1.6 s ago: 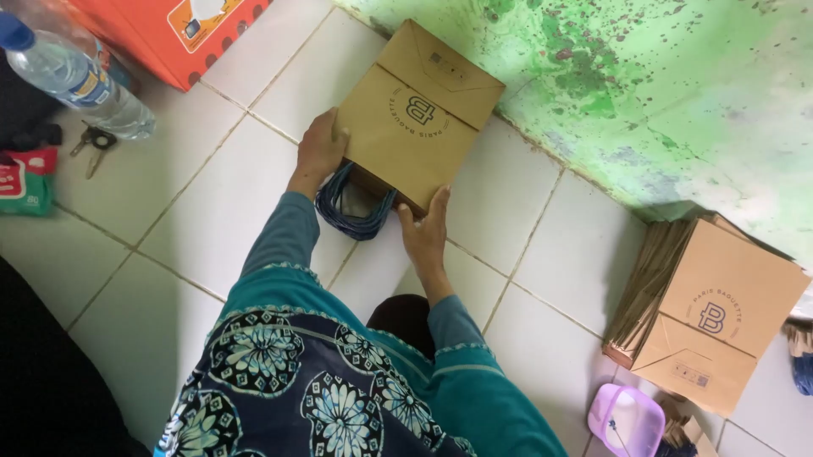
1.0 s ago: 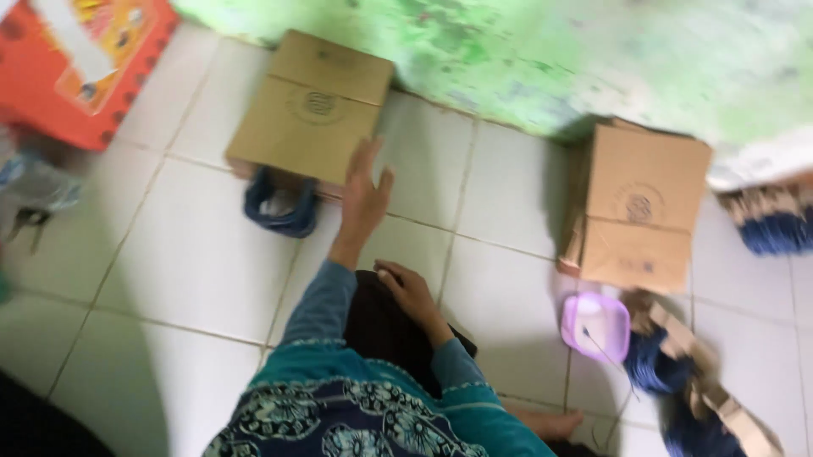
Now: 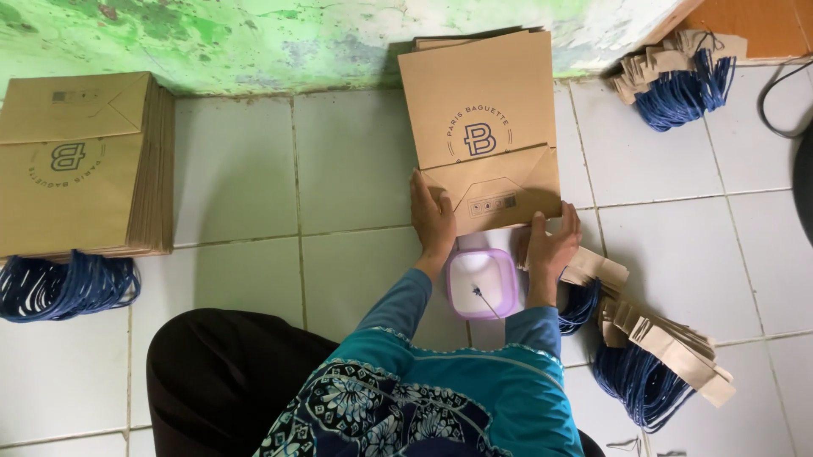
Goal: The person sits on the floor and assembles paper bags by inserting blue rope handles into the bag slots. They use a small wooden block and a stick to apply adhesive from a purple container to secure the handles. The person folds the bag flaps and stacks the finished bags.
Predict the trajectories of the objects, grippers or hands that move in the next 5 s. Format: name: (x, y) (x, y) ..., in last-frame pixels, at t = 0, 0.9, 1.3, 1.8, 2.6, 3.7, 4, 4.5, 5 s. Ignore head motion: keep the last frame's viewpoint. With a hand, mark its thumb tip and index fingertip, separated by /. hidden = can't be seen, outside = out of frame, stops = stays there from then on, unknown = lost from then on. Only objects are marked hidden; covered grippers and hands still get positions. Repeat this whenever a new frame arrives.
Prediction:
flat brown paper bag: (483, 133) (344, 277) (362, 246) stops
blue rope handle with cardboard strip: hidden hidden hidden hidden (583, 273) (428, 356) (420, 361) (358, 330) (306, 309)
left hand: (442, 194)/(415, 171) (260, 283)/(257, 285) (313, 288)/(301, 268) (307, 296)/(307, 272) (541, 265)/(555, 248) (393, 381)/(394, 355) (388, 381)/(389, 349) (332, 371)/(348, 350) (282, 305)/(309, 296)
right hand: (542, 216)/(565, 202) (341, 278)/(345, 251) (356, 326)/(362, 296) (425, 330)/(424, 313) (572, 327)/(587, 324) (460, 385)/(472, 389) (459, 394)/(474, 396) (385, 365)/(399, 333) (355, 325)/(360, 315)

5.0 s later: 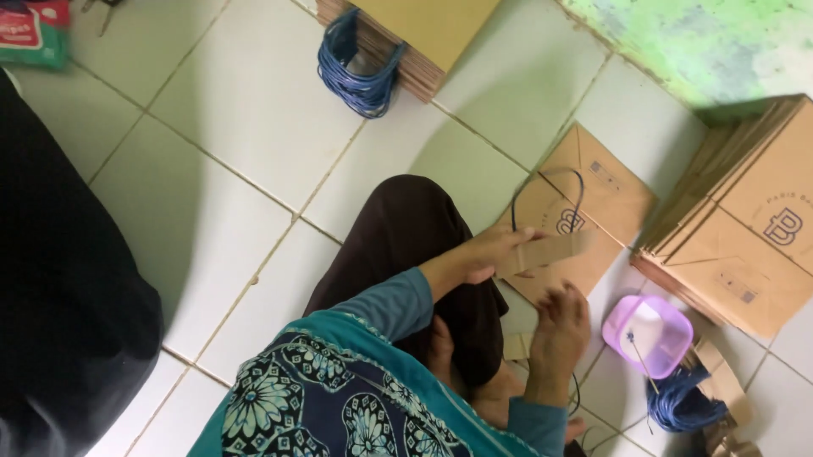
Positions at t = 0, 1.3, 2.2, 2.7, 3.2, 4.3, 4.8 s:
blue rope handle with cardboard strip: (546, 245) (524, 205) (542, 216) (546, 221) (542, 227) (536, 232) (536, 237)
thin wooden glue stick: (640, 358) (640, 358) (646, 344) (629, 347) (579, 277) (566, 262) (542, 256)
left hand: (533, 227)/(552, 236) (519, 194)/(535, 192) (535, 198)/(555, 203) (535, 198)/(559, 208) (533, 203)/(556, 214) (524, 207)/(546, 223) (526, 210)/(544, 229)
right hand: (567, 289)/(567, 283) (613, 340)/(612, 350) (655, 360)/(660, 355) (638, 358)/(647, 357) (606, 296)/(610, 300) (585, 283)/(593, 282) (567, 276)/(570, 276)

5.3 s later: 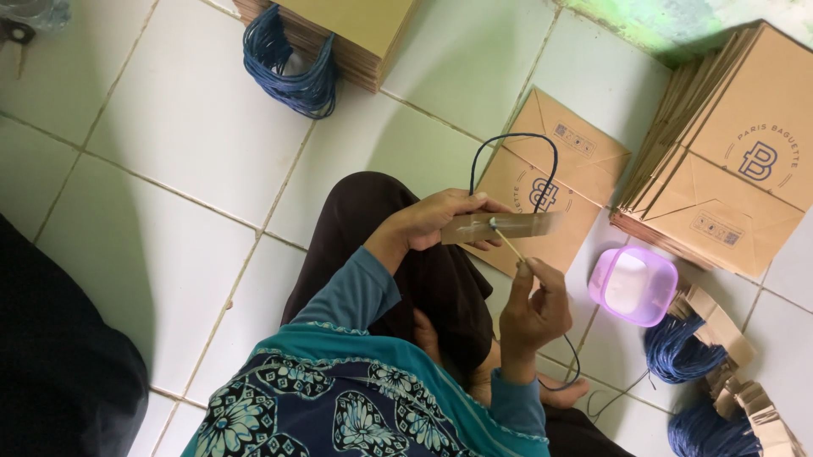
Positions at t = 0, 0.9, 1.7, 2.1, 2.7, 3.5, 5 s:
thin wooden glue stick: (508, 242) (569, 235) (547, 246) (568, 240) (572, 237) (558, 249) (510, 245)
right hand: (526, 259)/(529, 258) (589, 259)/(595, 256) (563, 262)/(565, 257) (592, 266)/(596, 262) (594, 261)/(599, 260) (583, 268)/(590, 267) (523, 265)/(522, 263)

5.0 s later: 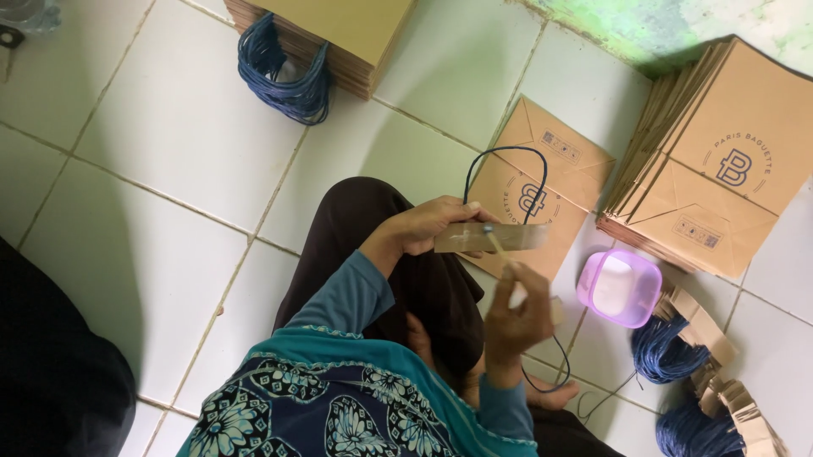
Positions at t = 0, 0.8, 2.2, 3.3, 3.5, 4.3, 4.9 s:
blue rope handle with cardboard strip: (493, 231) (492, 229) (494, 226) (495, 226) (495, 227) (495, 221) (494, 213)
thin wooden glue stick: (499, 249) (477, 244) (494, 254) (502, 256) (487, 255) (479, 250) (455, 248)
left hand: (480, 206)/(495, 224) (477, 200)/(490, 218) (478, 200)/(493, 216) (480, 200)/(493, 217) (480, 199)/(492, 215) (477, 194)/(491, 211) (475, 187)/(491, 201)
right hand: (512, 268)/(511, 266) (493, 265)/(491, 264) (518, 272)/(524, 267) (528, 269)/(534, 266) (514, 266)/(518, 263) (496, 271)/(499, 266) (476, 268)/(475, 263)

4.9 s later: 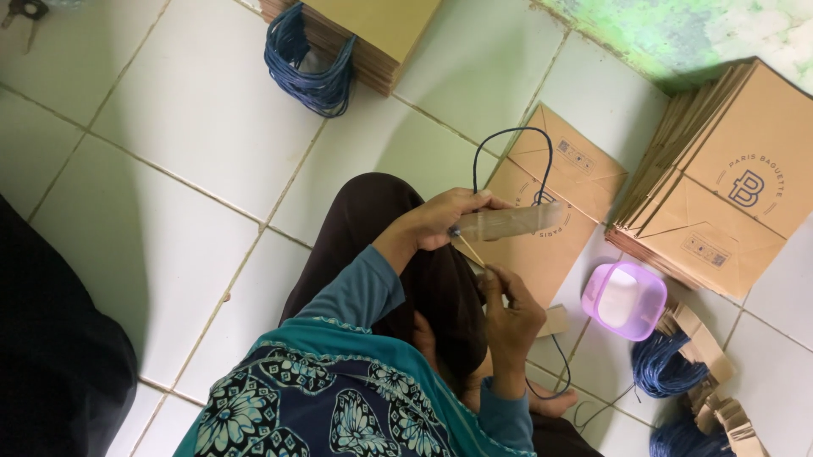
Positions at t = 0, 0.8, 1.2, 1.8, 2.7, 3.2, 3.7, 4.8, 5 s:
blue rope handle with cardboard strip: (509, 217) (510, 217) (510, 215) (510, 219) (510, 220) (511, 221) (509, 221) (540, 260) (556, 257)
thin wooden glue stick: (470, 250) (485, 246) (475, 253) (472, 255) (471, 256) (480, 245) (515, 245) (621, 315) (621, 315)
left hand: (493, 191)/(507, 205) (493, 191)/(509, 205) (491, 189)/(508, 205) (493, 192)/(509, 208) (493, 192)/(510, 208) (492, 195)/(509, 209) (493, 194)/(508, 209) (516, 255)/(539, 250) (507, 263)/(554, 240)
right hand: (490, 272)/(489, 266) (497, 269)/(496, 260) (491, 274)/(487, 265) (493, 275)/(487, 267) (493, 273)/(487, 266) (500, 266)/(494, 258) (526, 268)/(525, 261) (573, 282)/(566, 278) (556, 293)/(572, 280)

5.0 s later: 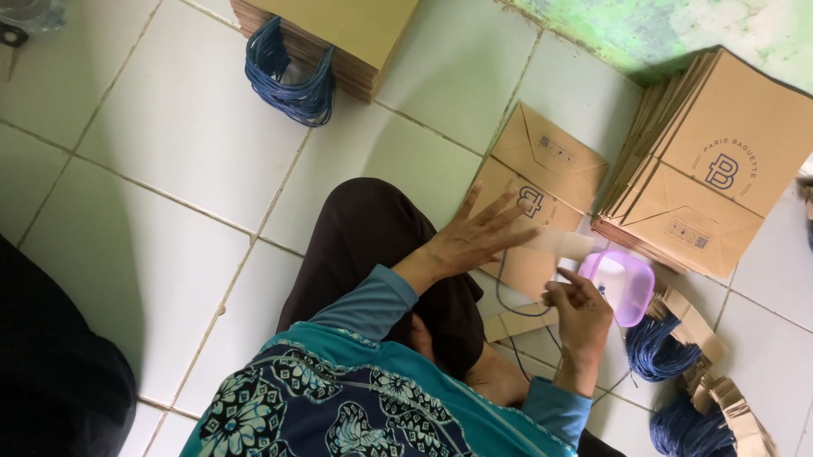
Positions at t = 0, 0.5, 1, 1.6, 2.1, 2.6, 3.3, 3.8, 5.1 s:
flat brown paper bag: (530, 198) (522, 183) (470, 123) stops
blue rope handle with cardboard strip: (544, 249) (647, 255) (568, 268) (493, 217) (494, 211) (488, 218) stops
left hand: (497, 258)/(540, 232) (480, 252)/(516, 214) (478, 196)/(475, 193) (485, 185)/(483, 184) (486, 190)/(484, 189) (483, 197)/(482, 196) stops
right hand: (545, 284)/(560, 271) (650, 297)/(648, 298) (562, 266)/(578, 260) (521, 238)/(521, 224) (528, 218)/(527, 205) (514, 218)/(510, 210) stops

